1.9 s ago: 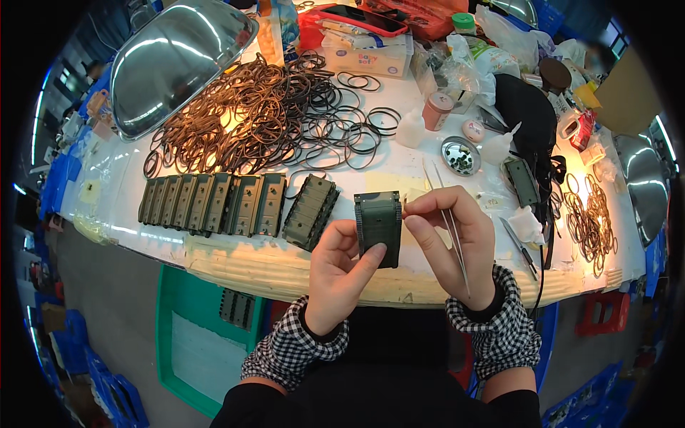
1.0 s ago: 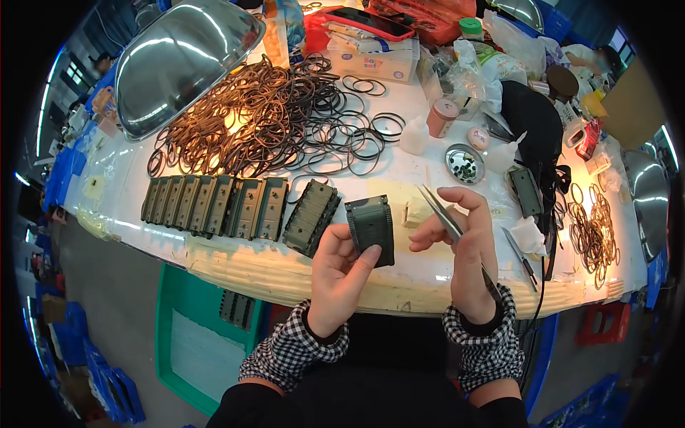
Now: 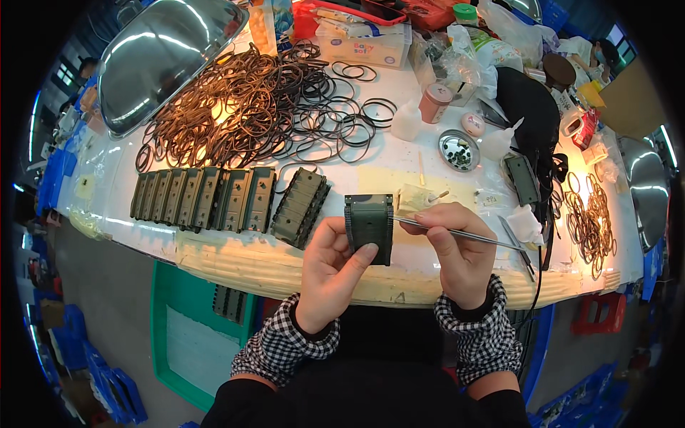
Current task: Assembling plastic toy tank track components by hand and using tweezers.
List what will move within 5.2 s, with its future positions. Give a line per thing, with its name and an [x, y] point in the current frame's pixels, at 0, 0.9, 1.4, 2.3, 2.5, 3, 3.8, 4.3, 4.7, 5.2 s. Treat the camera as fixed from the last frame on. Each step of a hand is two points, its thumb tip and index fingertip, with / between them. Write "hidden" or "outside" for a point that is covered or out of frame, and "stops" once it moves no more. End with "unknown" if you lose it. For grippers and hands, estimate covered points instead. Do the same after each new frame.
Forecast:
green toy tank hull with tracks: [369, 227] [382, 253] [392, 256] [382, 238] [383, 235] [374, 229] [357, 227] [264, 208] [242, 206] [256, 229]
metal tweezers: [458, 232] [491, 244] [456, 241] [449, 230] [454, 228] [447, 227] [407, 290] [432, 280] [411, 282] [402, 286]
left hand: [370, 249]/[364, 226] [367, 263]/[386, 237] [381, 270]/[394, 245] [375, 258]/[372, 236] [376, 254]/[373, 234] [371, 247]/[369, 224] [356, 229]/[364, 218] [280, 224]/[259, 195] [243, 226]/[233, 212] [266, 228]/[260, 221]
right hand: [431, 229]/[419, 217] [461, 227]/[447, 213] [421, 231]/[425, 209] [414, 222]/[413, 205] [422, 219]/[414, 202] [414, 221]/[421, 195] [380, 271]/[391, 273] [393, 278]/[416, 271] [380, 277]/[397, 273] [371, 278]/[386, 273]

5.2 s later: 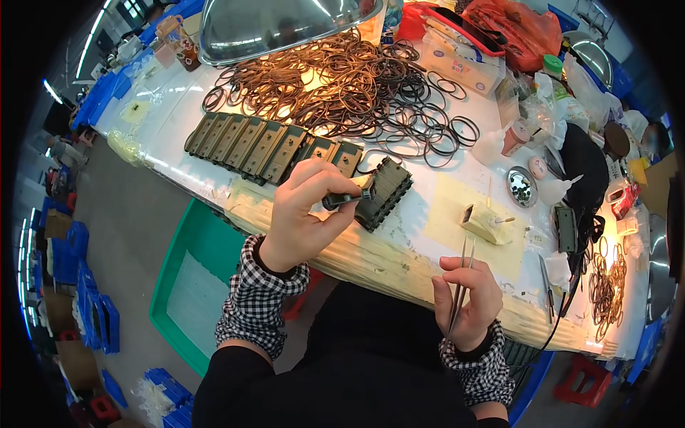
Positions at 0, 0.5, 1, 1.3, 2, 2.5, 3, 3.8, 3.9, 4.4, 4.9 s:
green toy tank hull with tracks: [348, 197] [367, 191] [427, 245] [449, 267] [314, 160] stops
metal tweezers: [459, 289] [454, 284] [469, 273] [471, 291] [474, 281] [465, 281] [459, 282] [535, 295] [577, 299] hidden hidden
green toy tank hull without tracks: [347, 159] [347, 159] [347, 159] [347, 159] [347, 159] [347, 159] [347, 159] [347, 191] [372, 215] [397, 251] [407, 245]
left hand: [347, 201]/[348, 191] [360, 193]/[371, 186] [417, 252]/[432, 242] [413, 270]/[427, 252] [299, 184]/[303, 176] [293, 201]/[303, 166] [317, 199]/[311, 163] [347, 180]/[367, 153] [364, 200]/[402, 188] [403, 287]/[408, 212] [399, 263]/[408, 222]
right hand: [433, 275]/[450, 274] [427, 269]/[442, 267] [432, 261]/[454, 226] [437, 280]/[459, 247] [450, 261]/[459, 245] [443, 263]/[449, 247] [438, 265]/[443, 249] [514, 266]/[506, 227] [579, 246]/[558, 235] [606, 273]/[608, 277] [615, 278]/[618, 281]

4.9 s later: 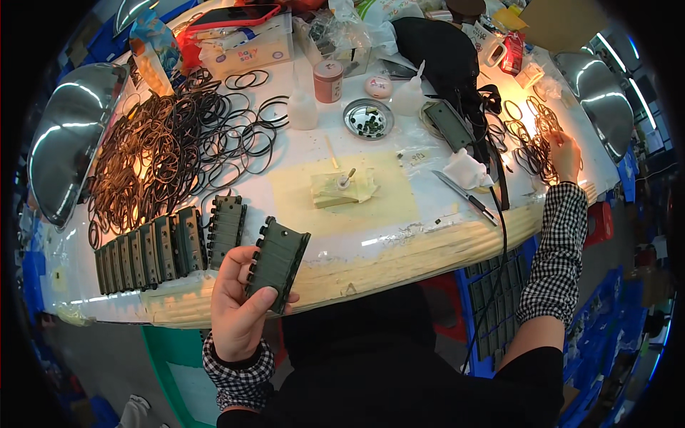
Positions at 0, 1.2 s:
green toy tank hull without tracks: [277, 264] [287, 310]
left hand: [270, 293]/[259, 246] [283, 308]/[262, 296]

